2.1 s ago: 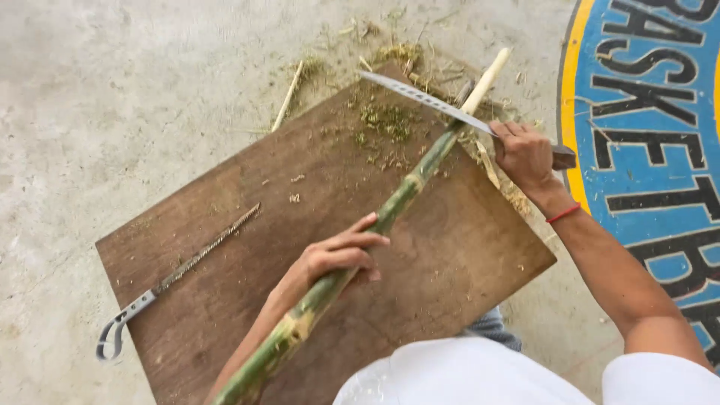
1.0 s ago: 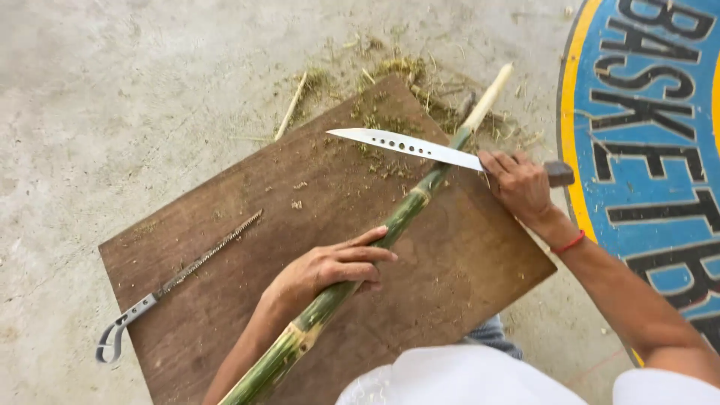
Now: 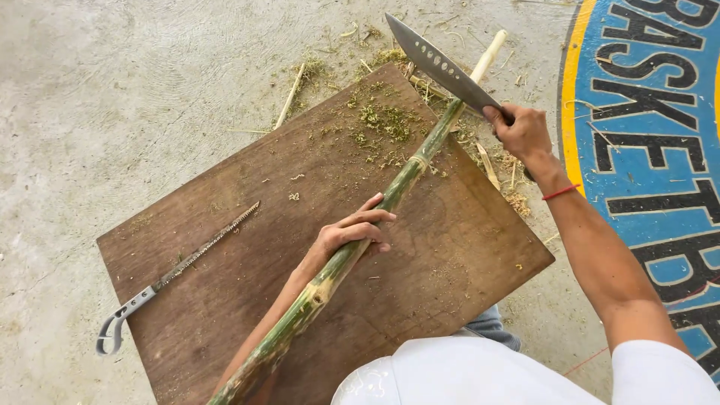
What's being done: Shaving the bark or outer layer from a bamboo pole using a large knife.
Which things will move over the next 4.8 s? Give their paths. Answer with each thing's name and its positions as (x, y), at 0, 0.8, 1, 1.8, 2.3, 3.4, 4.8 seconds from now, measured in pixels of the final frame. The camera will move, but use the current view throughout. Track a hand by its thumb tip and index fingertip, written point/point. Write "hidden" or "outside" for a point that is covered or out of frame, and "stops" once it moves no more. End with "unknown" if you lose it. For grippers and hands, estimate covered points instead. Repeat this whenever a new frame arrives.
long bamboo pole: (360, 239) (335, 224) (337, 229) (334, 216) (345, 228) (342, 230) (324, 219)
large knife with perforated blade: (470, 93) (432, 133) (483, 96) (502, 89) (492, 104) (484, 116) (483, 112)
left hand: (385, 253)/(386, 243) (362, 216)/(360, 211) (364, 219)/(359, 213) (346, 229)/(338, 218) (359, 250)/(354, 243) (357, 250)/(355, 245) (327, 222)/(329, 218)
right hand: (485, 111)/(493, 124) (457, 148)/(467, 148) (494, 114)/(498, 121) (509, 103)/(512, 114) (500, 111)/(493, 122) (494, 121)/(496, 137) (493, 117)/(490, 132)

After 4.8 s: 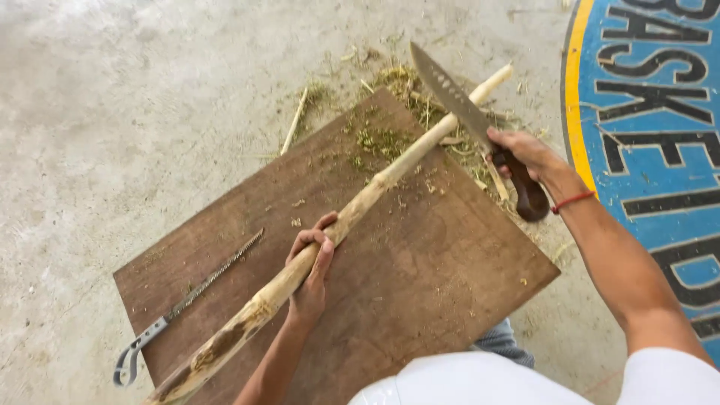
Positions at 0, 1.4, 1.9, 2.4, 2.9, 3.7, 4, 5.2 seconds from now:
long bamboo pole: (324, 242) (327, 237) (322, 232) (321, 243) (335, 241) (334, 243) (335, 249) (357, 263)
large knife with perforated blade: (479, 126) (464, 121) (459, 134) (473, 122) (451, 122) (453, 126) (461, 125) (449, 135)
left hand: (327, 245)/(329, 241) (319, 240)/(323, 240) (311, 233)/(317, 232) (320, 245)/(318, 241) (324, 250)/(324, 251) (323, 250)/(325, 247) (326, 255)/(329, 255) (368, 278)/(362, 272)
right hand: (489, 131)/(487, 145) (474, 128)/(480, 144) (471, 140)/(471, 155) (482, 124)/(479, 141) (478, 143)/(479, 142) (475, 147)/(474, 138) (480, 142)/(479, 133) (478, 138)/(477, 129)

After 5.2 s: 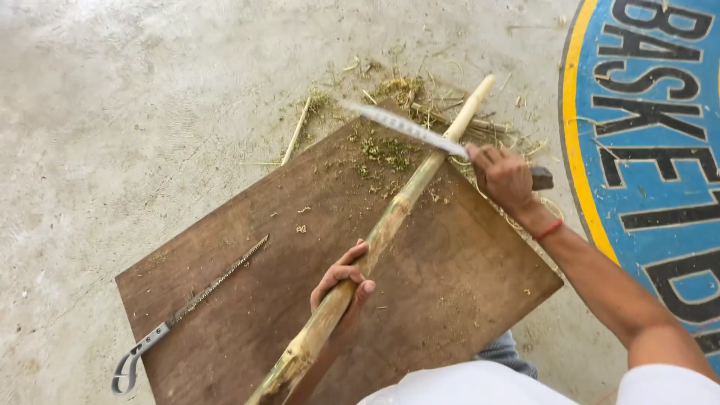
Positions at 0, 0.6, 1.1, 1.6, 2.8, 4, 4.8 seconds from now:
long bamboo pole: (358, 270) (339, 265) (339, 263) (340, 264) (343, 267) (325, 255) (328, 253)
large knife with perforated blade: (448, 145) (466, 131) (473, 134) (473, 130) (468, 140) (458, 135) (465, 126)
left hand: (369, 285)/(363, 280) (335, 269)/(336, 269) (333, 267)/(335, 265) (338, 267)/(339, 265) (348, 281)/(343, 274) (312, 256)/(316, 257) (323, 263)/(319, 257)
right hand: (476, 148)/(475, 139) (478, 138)/(470, 147) (480, 139)/(478, 152) (479, 143)/(476, 156) (475, 143)/(471, 158) (468, 152)/(466, 164) (473, 144)/(473, 158)

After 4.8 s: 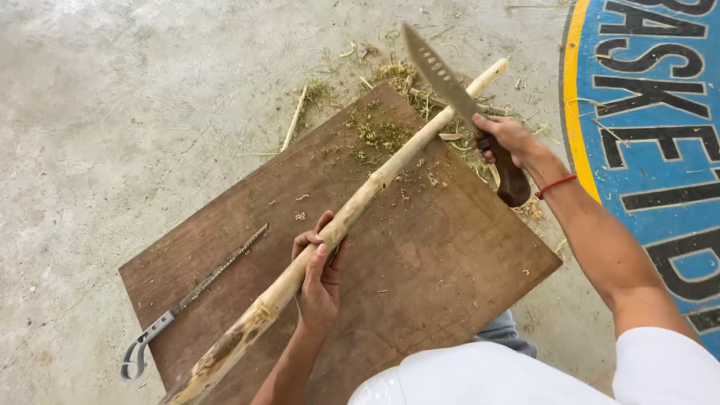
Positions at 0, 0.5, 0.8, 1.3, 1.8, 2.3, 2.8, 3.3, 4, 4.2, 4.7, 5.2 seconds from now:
long bamboo pole: (328, 239) (330, 245) (336, 248) (348, 252) (328, 238) (320, 244) (317, 263) (317, 256) (324, 251) stops
large knife with perforated blade: (467, 110) (466, 117) (468, 111) (467, 113) (453, 123) (456, 118) (447, 125) (442, 125) (446, 131) (446, 117) (438, 128) (439, 137)
left hand: (324, 248)/(320, 243) (330, 254)/(328, 248) (341, 258)/(337, 253) (356, 273)/(351, 264) (325, 247)/(319, 244) (328, 258)/(318, 240) (339, 261)/(332, 248) (335, 256)/(328, 247) (334, 260)/(329, 255) stops
right hand: (474, 128)/(474, 143) (473, 128)/(474, 144) (475, 126)/(474, 138) (473, 126)/(475, 140) (468, 133)/(463, 145) (469, 129)/(474, 125) (462, 141)/(469, 136) (459, 135)/(467, 134) (458, 135)/(466, 132) (461, 138)/(468, 137) stops

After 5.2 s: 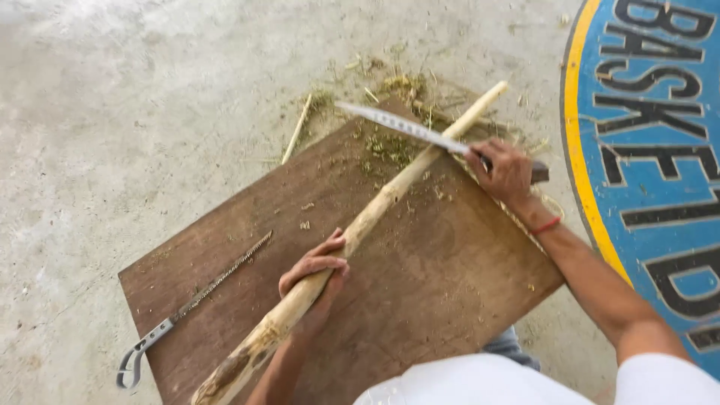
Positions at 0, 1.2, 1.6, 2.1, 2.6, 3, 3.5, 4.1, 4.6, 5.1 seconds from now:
long bamboo pole: (334, 256) (343, 266) (341, 266) (341, 267) (329, 248) (321, 249) (324, 249) (328, 248) stops
large knife with perforated blade: (443, 142) (475, 120) (467, 137) (471, 134) (477, 119) (469, 129) (472, 129) (467, 132) (443, 146) (445, 139)
left hand: (342, 270)/(338, 266) (359, 283)/(359, 280) (357, 285)/(355, 278) (359, 285)/(360, 279) (339, 257)/(335, 251) (322, 253)/(320, 246) (328, 255)/(325, 249) (334, 258)/(333, 251) (315, 253)/(322, 248) (321, 255)/(329, 249)
right hand: (468, 147)/(475, 144) (489, 129)/(481, 145) (482, 130)/(475, 147) (485, 130)/(479, 146) (485, 131)/(478, 145) (482, 134)/(478, 150) (481, 136)/(474, 145) (480, 133)/(475, 144) (465, 165)/(470, 145) (462, 159)/(472, 156)

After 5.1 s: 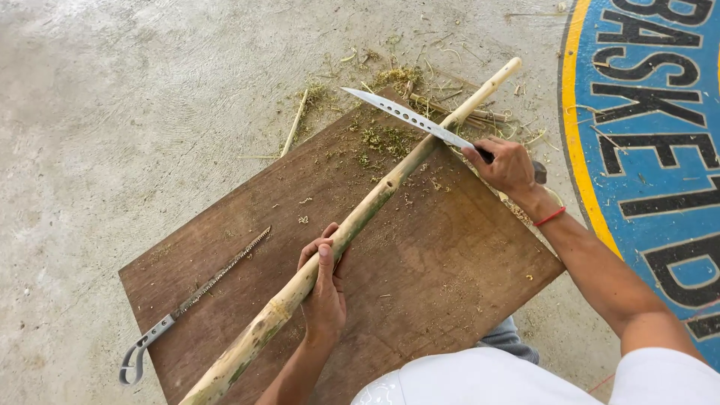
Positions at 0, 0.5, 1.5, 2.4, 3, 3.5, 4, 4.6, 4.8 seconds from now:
long bamboo pole: (331, 247) (331, 249) (340, 247) (348, 252) (347, 253) (326, 242) (330, 247) (340, 251) (339, 249)
large knife with perforated blade: (446, 135) (445, 136) (456, 124) (457, 121) (457, 116) (435, 139) (453, 127) (442, 128) (451, 116)
left hand: (323, 251)/(330, 245) (318, 253)/(327, 247) (326, 255)/(339, 250) (342, 267)/(350, 261) (340, 265)/(348, 259) (310, 240)/(324, 236) (318, 247)/(330, 242) (337, 255)/(342, 248) (336, 255)/(340, 249)
right hand: (463, 155)/(473, 152) (468, 150)/(479, 149) (468, 146)/(474, 145) (467, 132)/(477, 134) (469, 137)/(477, 139) (459, 156)/(464, 145) (465, 143)/(475, 144) (461, 136)/(470, 136) (462, 132)/(473, 134)

